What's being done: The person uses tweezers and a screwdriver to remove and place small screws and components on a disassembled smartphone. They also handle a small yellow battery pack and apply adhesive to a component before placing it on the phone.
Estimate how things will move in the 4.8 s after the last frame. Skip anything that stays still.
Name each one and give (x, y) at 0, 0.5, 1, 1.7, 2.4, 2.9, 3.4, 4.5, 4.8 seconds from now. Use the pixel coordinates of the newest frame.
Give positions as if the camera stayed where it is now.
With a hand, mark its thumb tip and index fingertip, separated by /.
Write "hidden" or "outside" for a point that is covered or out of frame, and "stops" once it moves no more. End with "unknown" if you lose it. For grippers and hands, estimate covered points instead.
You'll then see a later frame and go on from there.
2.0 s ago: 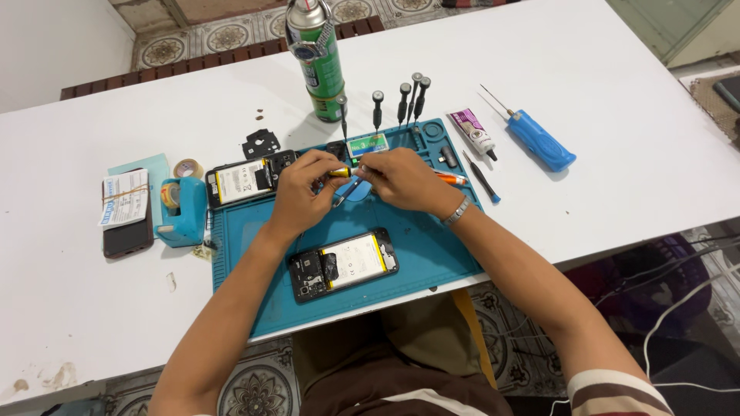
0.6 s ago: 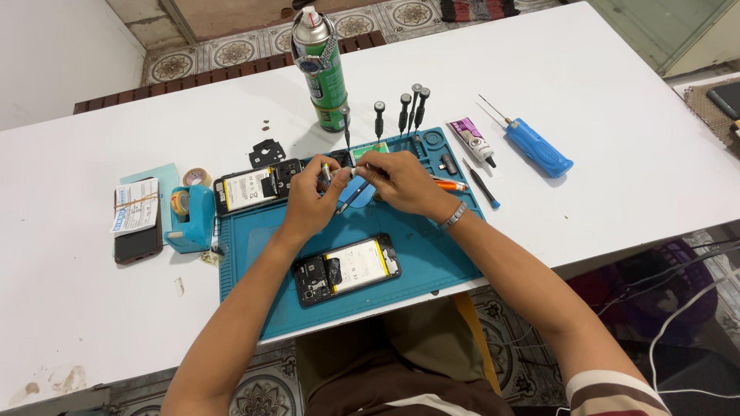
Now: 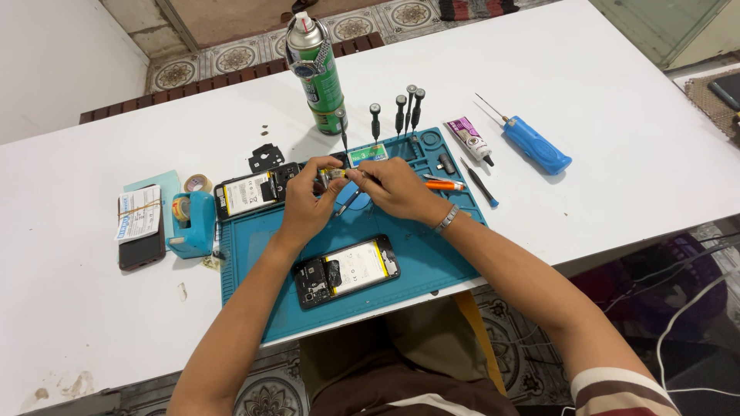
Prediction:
left hand: (348, 179)/(339, 166) (338, 170)/(349, 187) (341, 173)/(343, 185) (339, 172)/(346, 178) (342, 175)/(342, 172) (349, 179)/(345, 171) (347, 173)/(345, 169) (357, 183)/(355, 172) (348, 175)/(347, 168)
right hand: (351, 175)/(364, 189) (352, 176)/(357, 179) (355, 174)/(364, 182) (356, 172)/(366, 181) (355, 175)/(362, 174) (354, 170)/(365, 185) (353, 172)/(362, 179) (356, 168)/(365, 190) (356, 173)/(357, 170)

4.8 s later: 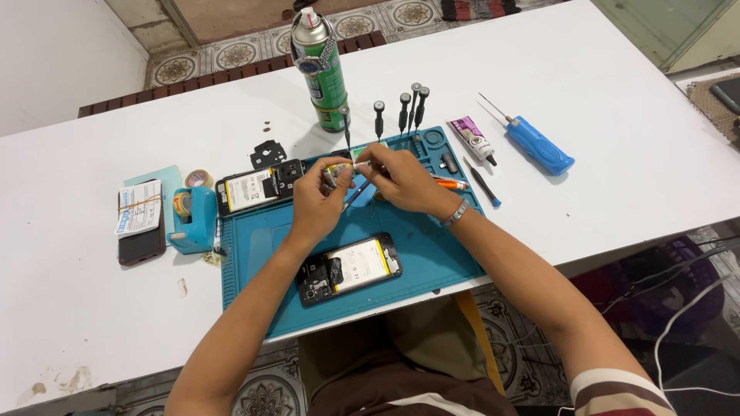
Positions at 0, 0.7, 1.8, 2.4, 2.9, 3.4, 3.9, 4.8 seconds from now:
small yellow battery pack: (338, 171) (336, 174) (279, 152) (259, 149) (272, 151) (262, 157) (255, 163) (261, 164)
metal tweezers: (375, 166) (376, 166) (387, 159) (378, 168) (389, 158) (417, 207) (392, 230) (378, 253)
left hand: (352, 171)/(351, 164) (354, 173)/(356, 170) (292, 145)/(287, 138) (269, 152)/(254, 139) (281, 157)/(266, 147) (277, 157)/(260, 147) (268, 161)/(251, 152) (272, 163)/(259, 160)
right hand: (360, 169)/(361, 167) (363, 168)/(374, 177) (373, 150)/(374, 155) (360, 178)/(369, 175) (378, 167)/(379, 162) (413, 214)/(409, 207) (385, 232)/(382, 226) (371, 252)/(366, 245)

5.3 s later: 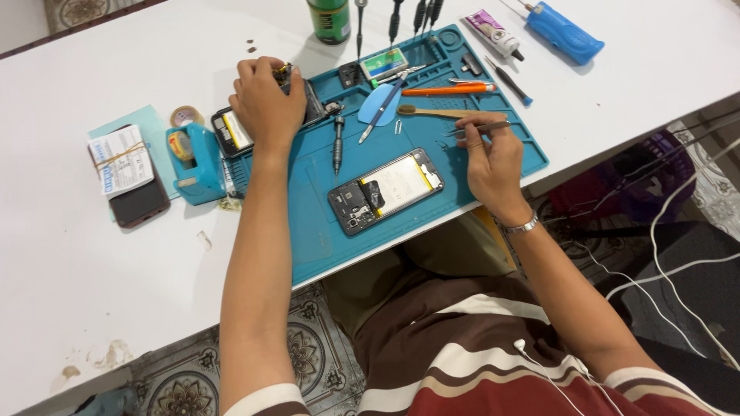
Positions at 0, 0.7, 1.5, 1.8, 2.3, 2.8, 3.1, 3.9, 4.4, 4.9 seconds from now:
metal tweezers: (479, 128) (465, 134) (466, 134) (465, 136) (464, 175) (452, 179) (450, 180) (452, 175) (453, 149) (448, 151)
right hand: (467, 125)/(463, 119) (455, 135)/(452, 131) (455, 135)/(453, 131) (456, 136)/(453, 131) (448, 166)/(443, 161) (436, 173)/(434, 167) (435, 176)/(432, 170) (439, 169)/(435, 160) (436, 150)/(437, 146) (433, 150)/(434, 146)

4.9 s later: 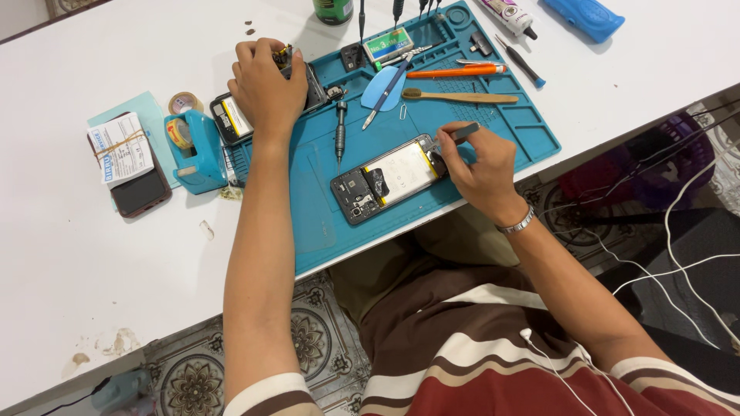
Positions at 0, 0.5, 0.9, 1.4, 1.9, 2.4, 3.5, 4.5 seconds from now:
metal tweezers: (458, 135) (455, 139) (462, 139) (462, 144) (461, 147) (462, 154) (468, 160) (463, 163)
right hand: (442, 134)/(444, 130) (438, 137)/(440, 132) (445, 141)/(446, 137) (449, 145)/(448, 137) (446, 149)/(445, 140) (446, 152)/(445, 142) (448, 156)/(448, 149) (444, 161)/(441, 152)

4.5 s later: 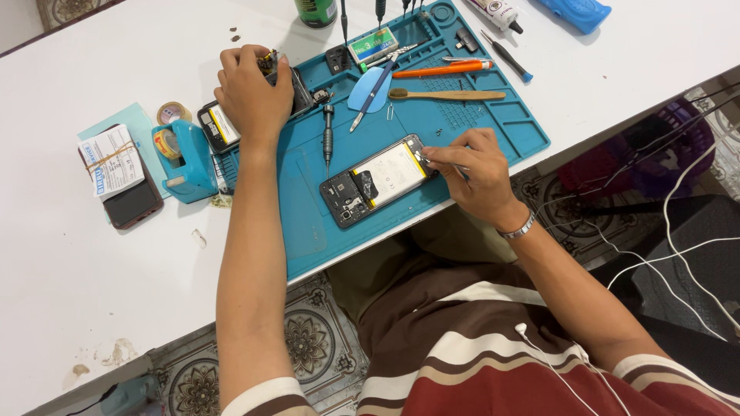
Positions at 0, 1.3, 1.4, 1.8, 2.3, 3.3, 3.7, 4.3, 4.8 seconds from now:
metal tweezers: (449, 164) (446, 159) (446, 159) (453, 154) (460, 135) (455, 137) (455, 136) (463, 135) (462, 135)
right hand: (429, 162)/(426, 153) (432, 160)/(432, 153) (431, 160)/(431, 153) (439, 150)/(437, 145) (448, 136)/(447, 131) (441, 138)/(442, 132) (443, 136)/(443, 131) (448, 133)/(451, 129) (448, 133)/(450, 129)

